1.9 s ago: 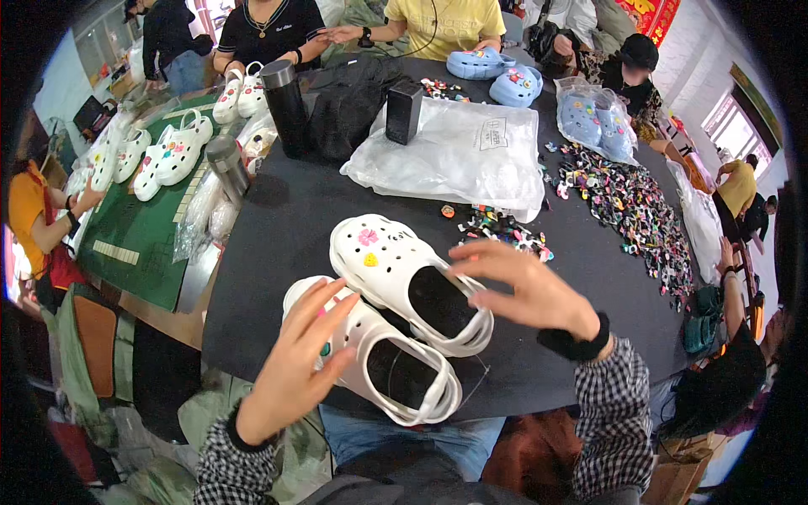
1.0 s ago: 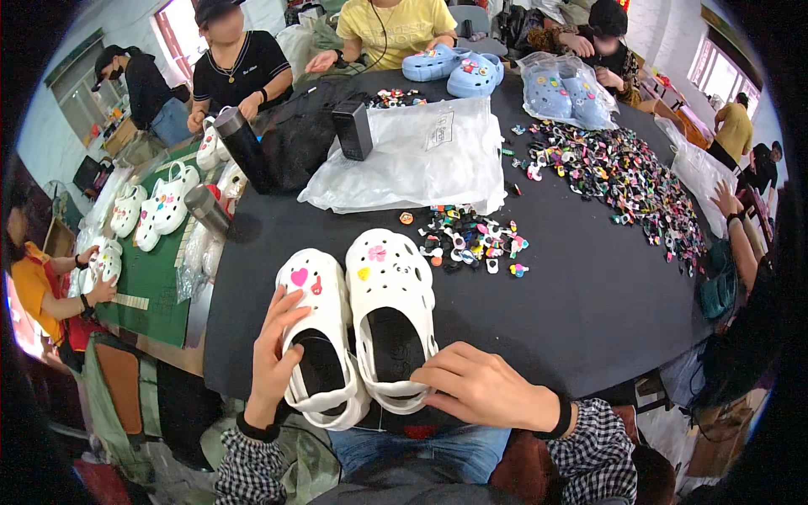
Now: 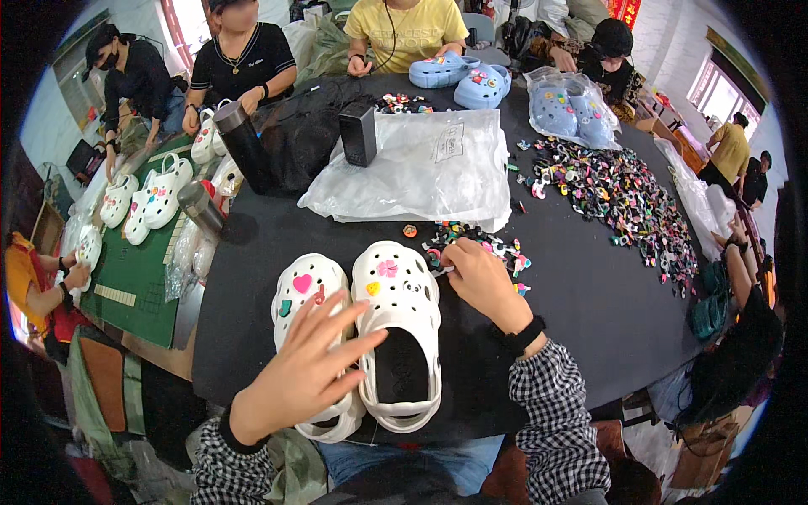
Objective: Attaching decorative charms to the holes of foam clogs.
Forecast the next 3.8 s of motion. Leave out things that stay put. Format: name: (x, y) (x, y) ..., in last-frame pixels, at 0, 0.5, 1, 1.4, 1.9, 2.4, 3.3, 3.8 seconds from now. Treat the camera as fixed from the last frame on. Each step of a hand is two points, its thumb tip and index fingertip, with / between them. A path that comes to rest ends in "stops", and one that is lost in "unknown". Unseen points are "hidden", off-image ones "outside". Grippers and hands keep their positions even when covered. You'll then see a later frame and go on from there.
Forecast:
green lettering charm: hidden hidden hidden hidden hidden hidden (470, 224) (452, 236)
small white and red charm: (444, 270) (458, 242) (486, 229) hidden hidden hidden hidden hidden
left hand: (358, 376)/(378, 335) (366, 384)/(386, 351) stops
right hand: (451, 271)/(451, 259) (467, 249)/(469, 248) (491, 231)/(494, 229) (498, 226)/(499, 226) (456, 230)/(449, 226) (464, 232)/(455, 227) (476, 227)/(470, 211) (459, 246)/(451, 228)

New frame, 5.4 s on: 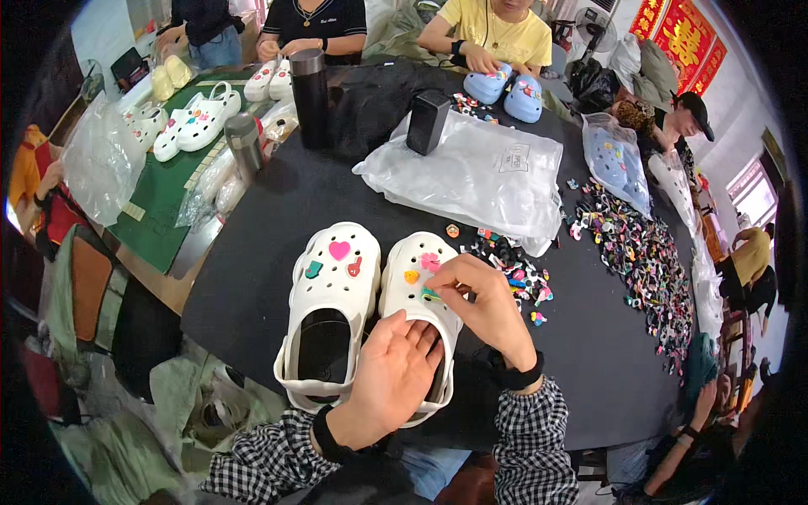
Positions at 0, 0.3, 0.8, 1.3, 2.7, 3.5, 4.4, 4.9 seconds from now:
white clog with pink flower charm: (419, 309) (418, 310) (419, 310) (419, 309) (427, 341) stops
green lettering charm: (431, 293) (427, 296) (424, 295) (420, 294) (437, 330) (429, 332) (424, 330) (429, 281)
left hand: (398, 311)/(429, 304) (398, 311)/(427, 303) (401, 312)/(430, 302) (406, 316)/(430, 303) (424, 355)/(446, 337) (429, 366)/(447, 345) (426, 369)/(441, 348) (406, 355)/(432, 347)
right hand: (443, 291)/(434, 281) (443, 302)/(437, 289) (445, 303)/(443, 292) (444, 299)/(444, 291) (454, 334)/(455, 321) (450, 343)/(428, 263) (444, 343)/(423, 268) (454, 315)/(448, 267)

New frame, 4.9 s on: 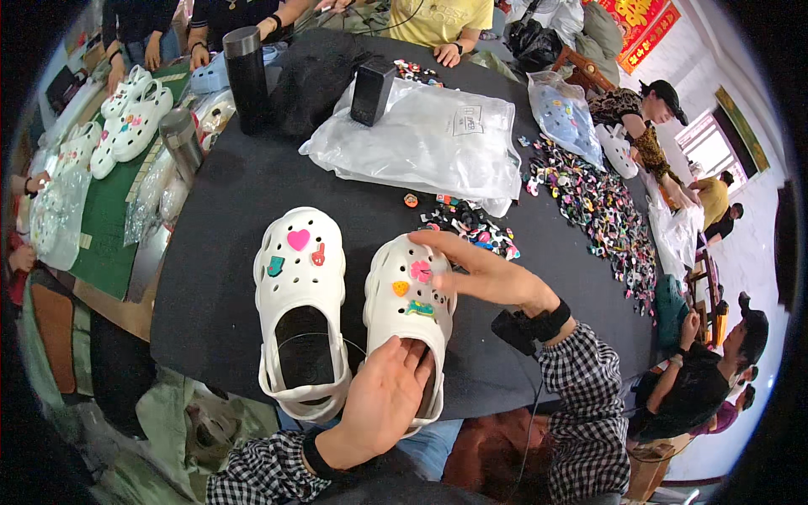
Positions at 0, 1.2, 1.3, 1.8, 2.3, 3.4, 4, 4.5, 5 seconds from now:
white clog with pink flower charm: (409, 322) (393, 282) (392, 282) (394, 285) (394, 282) (396, 283) (394, 282) (394, 289) (394, 289)
black-backed multicolored charm: hidden hidden hidden hidden hidden hidden (489, 215) (472, 231) (440, 270)
stack of translucent plastic bags: (419, 144) (431, 128) (430, 122) (433, 112) (429, 130) (433, 130) (426, 137) stops
left hand: (393, 338)/(416, 324) (379, 292)/(398, 271) (380, 293)/(399, 271) (382, 294)/(403, 273) (383, 294)/(403, 271) (384, 295)/(403, 271) (381, 290)/(401, 272) (401, 338)/(414, 299) (253, 385)/(267, 329)
right hand: (432, 289)/(416, 239) (481, 195)/(505, 169) (490, 170)/(498, 147) (487, 145)/(512, 147) (479, 191)/(486, 167) (485, 196)/(486, 172) (500, 214)/(488, 200) (483, 235)/(471, 220) (442, 280)/(439, 259)

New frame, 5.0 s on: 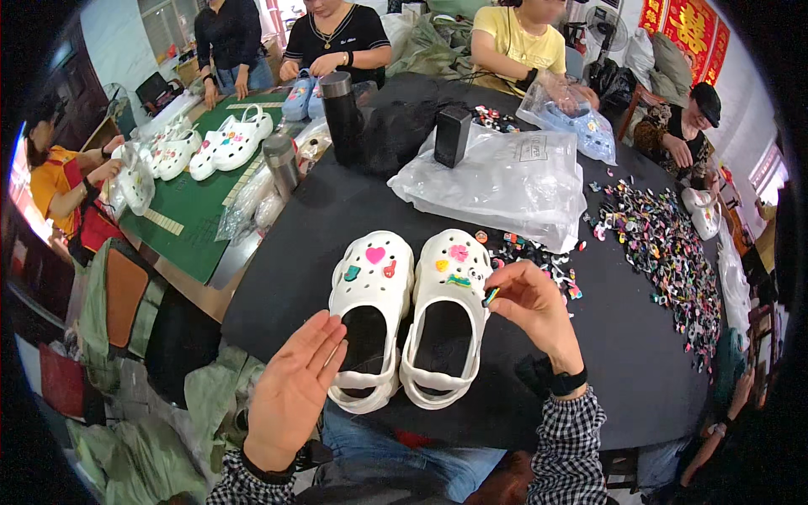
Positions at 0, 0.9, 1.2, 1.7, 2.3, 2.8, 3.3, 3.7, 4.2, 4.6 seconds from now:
white clog with pink heart charm: (369, 316) (366, 306) (366, 312) (366, 312) (368, 304) (373, 299) stops
black-backed multicolored charm: (491, 295) (477, 263) (494, 254) (456, 277) hidden hidden hidden hidden hidden hidden
stack of translucent plastic bags: (496, 183) (496, 183) (496, 183) (496, 183) (496, 183) (496, 183) (493, 175) (490, 174) (513, 188) (536, 185)
small black box: (451, 136) (451, 136) (451, 136) (451, 136) (451, 136) (451, 136) (451, 136) (445, 136) (435, 113) (444, 127)
left hand: (305, 355)/(331, 320) (342, 316)/(376, 302) (300, 343)/(342, 319) (317, 347)/(350, 322) (349, 325)/(382, 312) (320, 200)/(343, 194) (423, 193)/(419, 181) (421, 206)/(431, 196) (453, 222)/(469, 204) (447, 214)/(456, 190)
right hand: (493, 305)/(491, 285) (485, 272)/(479, 250) (498, 259)/(493, 241) (466, 276)/(456, 262) (580, 190)/(575, 197) (568, 160)/(563, 153) (464, 131)/(489, 110) (448, 143)/(471, 125) (428, 127)/(450, 110) (434, 141)/(458, 137)

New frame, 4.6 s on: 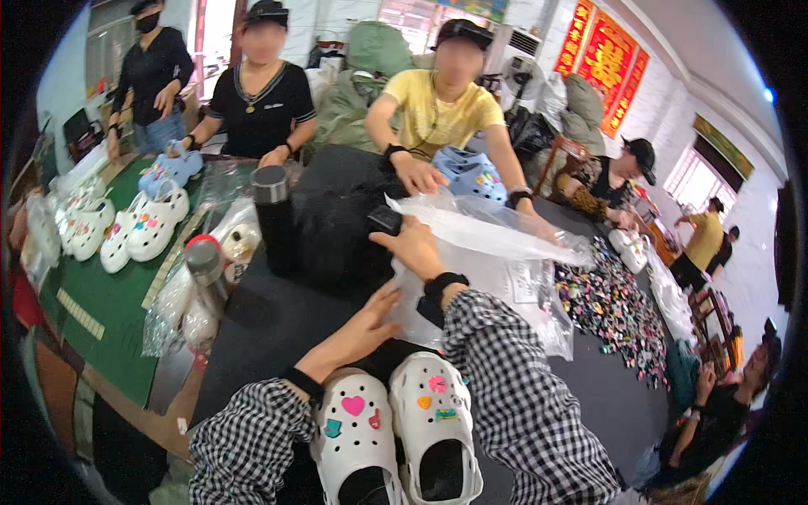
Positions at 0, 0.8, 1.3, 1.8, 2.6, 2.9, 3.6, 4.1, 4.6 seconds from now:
left hand: (401, 328)/(403, 296) (380, 319)/(380, 272) (372, 338)/(390, 318) (367, 338)/(377, 316) (375, 332)/(376, 324) (366, 334)/(380, 313) (337, 328)/(354, 308) (372, 325)/(387, 315) (369, 330)/(382, 319)
right hand: (371, 240)/(395, 230) (420, 312)/(427, 283) (655, 333)/(652, 323) (670, 362)/(674, 353) (667, 357)/(661, 354) (660, 363)/(660, 354) (669, 363)/(678, 353) (663, 359)/(660, 355) (526, 295)/(520, 272)

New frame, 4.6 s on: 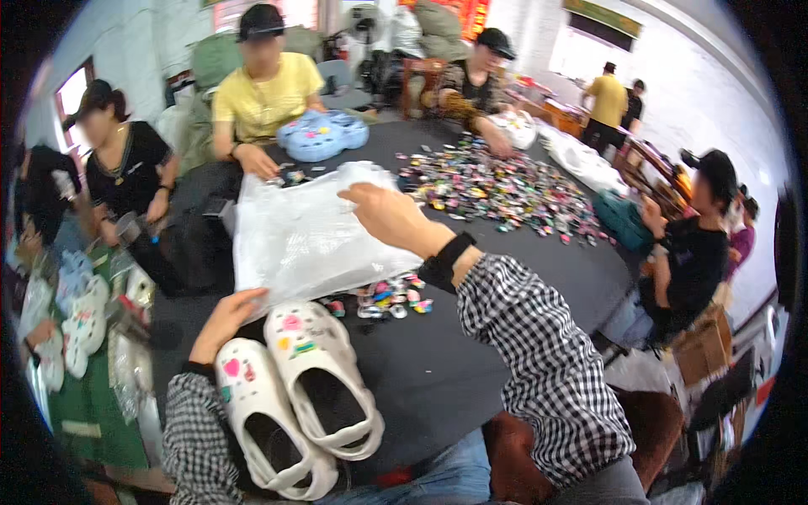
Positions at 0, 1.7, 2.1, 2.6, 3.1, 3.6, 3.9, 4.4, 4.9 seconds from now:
black-backed multicolored charm: hidden hidden hidden (391, 268) (363, 302) (351, 331) (348, 327) (359, 323) hidden
right hand: (361, 213)/(347, 195) (382, 260)/(375, 258) (398, 261)/(379, 243) (405, 263)/(387, 262) (370, 300)/(355, 294) (355, 333)/(338, 320) (356, 330)/(338, 319) (365, 322)/(350, 315) (456, 270)/(446, 265)

